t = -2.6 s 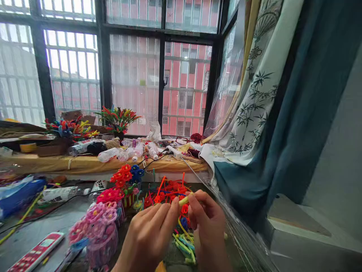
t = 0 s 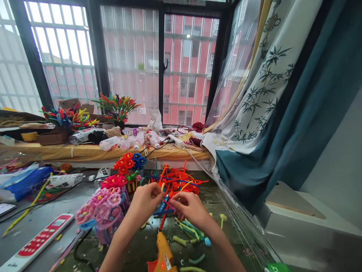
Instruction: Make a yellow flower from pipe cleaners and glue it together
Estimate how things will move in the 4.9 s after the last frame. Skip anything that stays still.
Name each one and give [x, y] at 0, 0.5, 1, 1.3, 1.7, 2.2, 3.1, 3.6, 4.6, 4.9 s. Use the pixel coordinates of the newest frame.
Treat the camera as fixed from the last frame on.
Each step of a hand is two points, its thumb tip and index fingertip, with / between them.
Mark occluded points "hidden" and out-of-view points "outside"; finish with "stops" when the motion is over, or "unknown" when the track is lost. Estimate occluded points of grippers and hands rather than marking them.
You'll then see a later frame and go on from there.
short yellow pipe cleaner: [162, 187] [167, 186] [167, 183] [167, 187] [170, 193] [178, 194] [182, 195] hidden hidden [182, 186]
left hand: [167, 193]/[163, 196] [172, 184]/[168, 189] [172, 185]/[172, 187] [170, 187]/[171, 191] [168, 186]/[170, 200] [175, 193]/[171, 207] [183, 192]/[176, 209] [182, 192]/[185, 198] [177, 200]/[184, 187] [179, 198]/[184, 191]
right hand: [167, 201]/[169, 207] [169, 195]/[172, 203] [179, 186]/[178, 183] [180, 188]/[177, 190] [177, 192]/[176, 194] [179, 197]/[180, 201] [176, 198]/[181, 206] [181, 185]/[181, 191] stops

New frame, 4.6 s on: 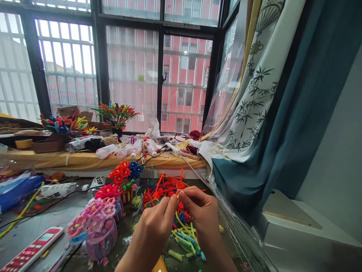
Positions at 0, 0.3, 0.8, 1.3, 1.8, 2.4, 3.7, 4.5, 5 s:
short yellow pipe cleaner: hidden [178, 195] [175, 196] [170, 198] [170, 204] [176, 260] [173, 267] stops
left hand: [174, 210]/[180, 196] [175, 207]/[180, 200] [177, 202]/[180, 205] [172, 198]/[172, 208] [170, 199]/[166, 210] [170, 216]/[165, 219] [174, 201]/[171, 208] [168, 191]/[169, 193] [166, 193]/[168, 204]
right hand: [178, 194]/[177, 198] [177, 193]/[178, 198] [182, 193]/[181, 193] [177, 196]/[178, 204] [171, 206]/[173, 215] [183, 257]/[183, 256] [168, 205]/[171, 210] [180, 192]/[179, 191] [180, 194]/[179, 192]

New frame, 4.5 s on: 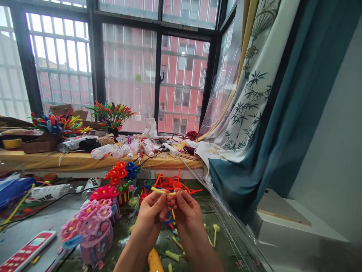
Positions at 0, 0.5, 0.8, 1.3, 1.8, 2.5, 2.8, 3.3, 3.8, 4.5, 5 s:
short yellow pipe cleaner: [163, 192] [163, 192] [167, 197] [175, 204] [176, 202] [178, 194] [178, 194] [178, 195] [177, 197] stops
left hand: [166, 192]/[167, 194] [164, 194]/[166, 205] [169, 196]/[171, 206] [181, 214]/[170, 219] [181, 205]/[174, 213] [177, 202]/[179, 200] [175, 209]/[179, 198] [172, 206]/[177, 198] [170, 207]/[175, 199] [172, 206]/[173, 203] [170, 198]/[175, 195]
right hand: [178, 193]/[177, 192] [177, 195]/[176, 193] [178, 195]/[173, 196] [173, 202]/[170, 206] [177, 196]/[177, 206] [179, 190]/[179, 201] [179, 191]/[178, 201] [182, 189]/[180, 197] [178, 192]/[180, 208] [179, 192]/[181, 211] [180, 191]/[180, 211]

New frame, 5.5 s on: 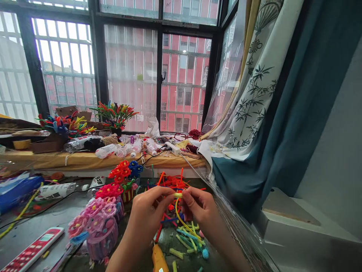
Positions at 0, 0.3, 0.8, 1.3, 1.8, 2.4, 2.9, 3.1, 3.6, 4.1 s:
short yellow pipe cleaner: [178, 195] [176, 196] [179, 204] [179, 229] [179, 252] stops
yellow pipe cleaner stem: hidden hidden hidden hidden hidden hidden [192, 211] [185, 207] [171, 190] [172, 193]
long yellow-green pipe cleaner: hidden hidden hidden hidden hidden [186, 233] [200, 246] [201, 250] stops
left hand: [174, 195]/[176, 200] [174, 191]/[174, 206] [179, 199]/[174, 213] [185, 248]/[180, 243] [175, 234]/[172, 228] [177, 222]/[171, 224] [188, 217]/[188, 216] [191, 213]/[188, 213] [173, 197]/[170, 200] [173, 197]/[170, 201]
right hand: [181, 189]/[181, 210] [180, 193]/[180, 211] [178, 203]/[182, 223] [184, 238]/[186, 235] [189, 248]/[189, 242] [187, 233]/[188, 230] [194, 205]/[193, 204] [191, 200]/[190, 202] [179, 242]/[179, 236] [180, 236]/[182, 228]

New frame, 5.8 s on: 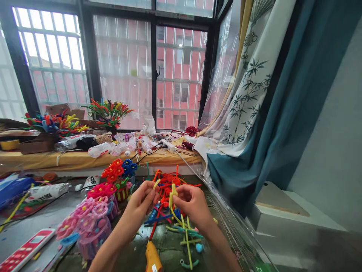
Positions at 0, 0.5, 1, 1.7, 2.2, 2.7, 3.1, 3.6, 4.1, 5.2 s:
short yellow pipe cleaner: [174, 190] [177, 184] [166, 190] [164, 201] [172, 187] [172, 188] [174, 188] [172, 188] [169, 188] [158, 194]
short yellow pipe cleaner: [171, 199] [179, 188] [179, 186] [180, 207] [187, 198] [186, 202] [186, 203] [184, 205] hidden outside
short yellow pipe cleaner: [174, 192] [178, 182] [165, 188] [164, 201] [173, 186] [172, 185] [174, 185] [172, 186] [169, 186] [160, 190]
yellow pipe cleaner stem: [157, 184] [163, 194] [155, 191] [154, 192] [166, 191] [168, 187] [170, 187] [169, 188] [166, 188] [157, 190]
left hand: [161, 188]/[159, 193] [174, 196]/[169, 204] [168, 190]/[161, 203] [166, 192]/[152, 208] [165, 191]/[168, 196] [166, 194]/[167, 197] [166, 195]/[168, 197] [168, 197]/[171, 199] [164, 192]/[167, 195] [157, 191]/[159, 187]
right hand: [171, 198]/[171, 199] [173, 191]/[175, 193] [171, 190]/[170, 194] [164, 205]/[163, 198] [173, 187]/[172, 193] [172, 189]/[173, 195] [174, 189]/[174, 194] [174, 190]/[173, 194] [170, 190]/[170, 194] outside

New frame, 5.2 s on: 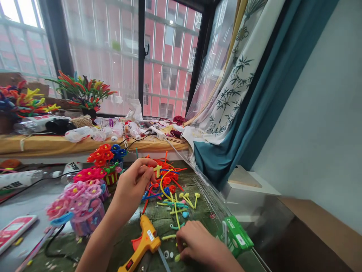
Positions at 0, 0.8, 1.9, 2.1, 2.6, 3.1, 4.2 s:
short yellow pipe cleaner: [178, 258] [163, 173] [161, 169] [161, 171] [161, 175] [161, 169] [158, 167]
yellow pipe cleaner stem: [155, 169] [152, 169] hidden hidden hidden [149, 176] hidden
left hand: [155, 169]/[156, 167] [150, 168]/[152, 172] [155, 170]/[156, 173] [157, 170]/[157, 173] [159, 169]/[157, 177] [145, 170]/[145, 175] [155, 172]/[154, 180]
right hand: [182, 269]/[180, 260] [164, 169]/[159, 180] [152, 176]/[153, 179] [152, 176]/[152, 186] [153, 177]/[154, 190] [154, 173]/[152, 182] [158, 171]/[155, 174]

